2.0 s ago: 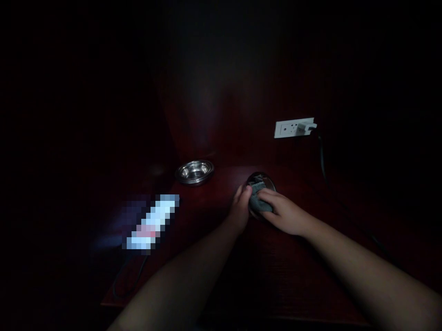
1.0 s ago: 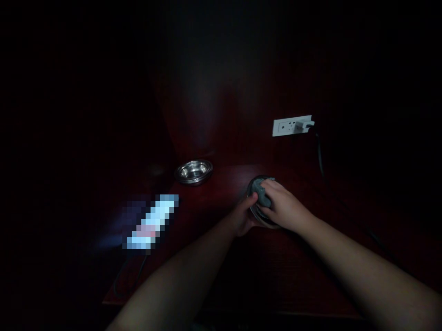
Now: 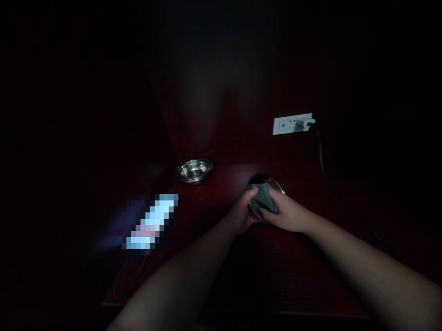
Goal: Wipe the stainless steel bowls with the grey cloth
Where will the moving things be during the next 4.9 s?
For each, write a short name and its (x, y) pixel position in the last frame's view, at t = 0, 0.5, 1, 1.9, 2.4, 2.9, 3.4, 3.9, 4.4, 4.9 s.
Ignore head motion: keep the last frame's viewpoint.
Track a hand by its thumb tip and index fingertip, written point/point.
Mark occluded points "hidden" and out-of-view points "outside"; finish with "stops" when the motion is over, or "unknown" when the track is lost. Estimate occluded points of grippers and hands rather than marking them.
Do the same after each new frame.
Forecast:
left hand: (257, 188)/(269, 194) (257, 186)/(269, 191) (256, 186)/(269, 191) (257, 187)/(267, 189) (256, 188)/(264, 187) (258, 188)/(265, 188) (258, 188)/(269, 190) (260, 189)/(264, 186) (260, 189)/(262, 185) (261, 190)/(261, 184)
right hand: (260, 208)/(255, 201) (260, 204)/(258, 198) (259, 204)/(258, 200) (261, 202)/(255, 194) (264, 205)/(254, 197) (263, 209)/(257, 207) (259, 208)/(252, 200) (260, 200)/(257, 185) (260, 203)/(256, 188) (262, 202)/(257, 192)

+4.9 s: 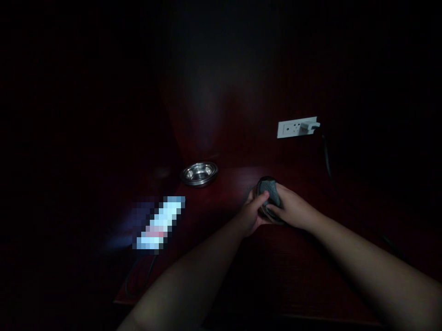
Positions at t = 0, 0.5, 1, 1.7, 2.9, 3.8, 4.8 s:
grey cloth: (269, 195) (271, 191) (269, 192) (269, 202) (276, 190) (269, 200) (279, 186)
left hand: (268, 192)/(267, 187) (274, 200)/(267, 183) (273, 200)/(266, 184) (264, 191)/(263, 184) (271, 197)/(268, 181) (265, 191)/(261, 181) (269, 194)/(267, 183)
right hand: (268, 205)/(263, 195) (267, 202)/(264, 194) (266, 205)/(262, 196) (272, 208)/(264, 207) (274, 196)/(266, 191) (275, 203)/(265, 204) (280, 194)/(271, 192)

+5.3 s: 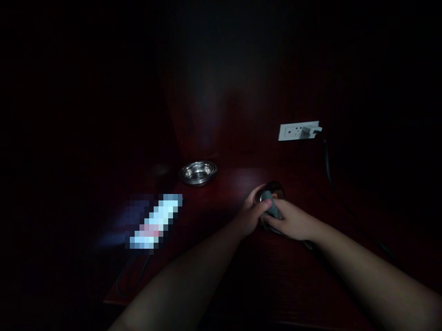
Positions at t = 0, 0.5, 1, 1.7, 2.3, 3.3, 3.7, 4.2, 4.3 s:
grey cloth: (270, 207) (279, 192) (271, 203) (280, 192) (311, 173) (264, 210) (267, 204) (268, 201) (268, 197)
left hand: (272, 201)/(269, 186) (272, 202)/(270, 187) (269, 198)/(267, 186) (268, 198)/(269, 188) (256, 188)/(271, 194) (259, 190)/(275, 201) (256, 188)/(273, 200) (259, 190)/(274, 197) (259, 190)/(274, 196)
right hand: (262, 217)/(260, 217) (268, 195)/(268, 197) (266, 210)/(265, 210) (267, 195)/(269, 197) (295, 178)/(293, 174) (270, 219)/(267, 221) (262, 213)/(257, 208) (270, 207)/(257, 198) (270, 208)/(260, 200)

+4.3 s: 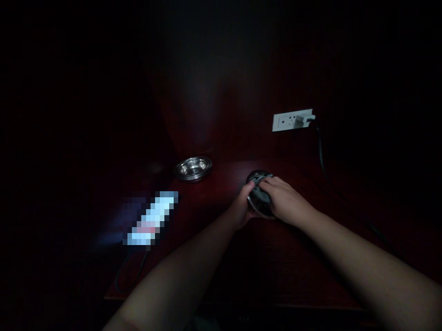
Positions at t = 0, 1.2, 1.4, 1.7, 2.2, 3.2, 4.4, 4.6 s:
grey cloth: (262, 188) (263, 189) (267, 186) (266, 182) (260, 192) (266, 198) (259, 190) (259, 191)
right hand: (265, 199)/(255, 192) (255, 199)/(253, 183) (265, 190)/(260, 180) (274, 190)/(262, 186) (259, 200)/(247, 195) (267, 199)/(265, 203) (255, 201)/(244, 188) (255, 202)/(244, 189)

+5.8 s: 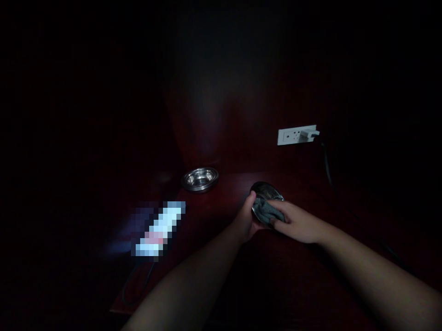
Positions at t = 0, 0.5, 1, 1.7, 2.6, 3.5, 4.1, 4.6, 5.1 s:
grey cloth: (267, 211) (286, 196) (280, 202) (275, 203) (275, 203) (278, 204) (277, 208) (286, 208) (272, 204)
right hand: (270, 221)/(268, 222) (281, 181)/(281, 185) (293, 180)/(278, 182) (271, 205)/(281, 195) (280, 200)/(280, 200) (289, 184)/(286, 191) (282, 191)/(281, 194) (290, 194)/(291, 196) (272, 214)/(268, 207)

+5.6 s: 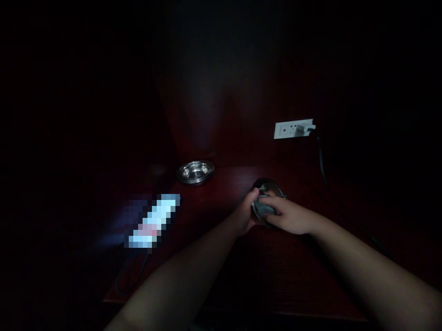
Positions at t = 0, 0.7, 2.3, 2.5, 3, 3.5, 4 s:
grey cloth: (265, 206) (266, 198) (271, 211) (268, 201) (265, 197) (266, 210) (265, 197)
left hand: (256, 188)/(273, 196) (261, 193)/(266, 191) (262, 191)/(265, 189) (266, 193)/(263, 187) (264, 192)/(261, 188) (257, 190)/(264, 189) (261, 190)/(263, 187)
right hand: (263, 216)/(261, 216) (269, 203)/(260, 201) (265, 210)/(263, 205) (264, 210)/(261, 204) (261, 208)/(259, 205) (259, 213)/(254, 205) (263, 202)/(258, 199)

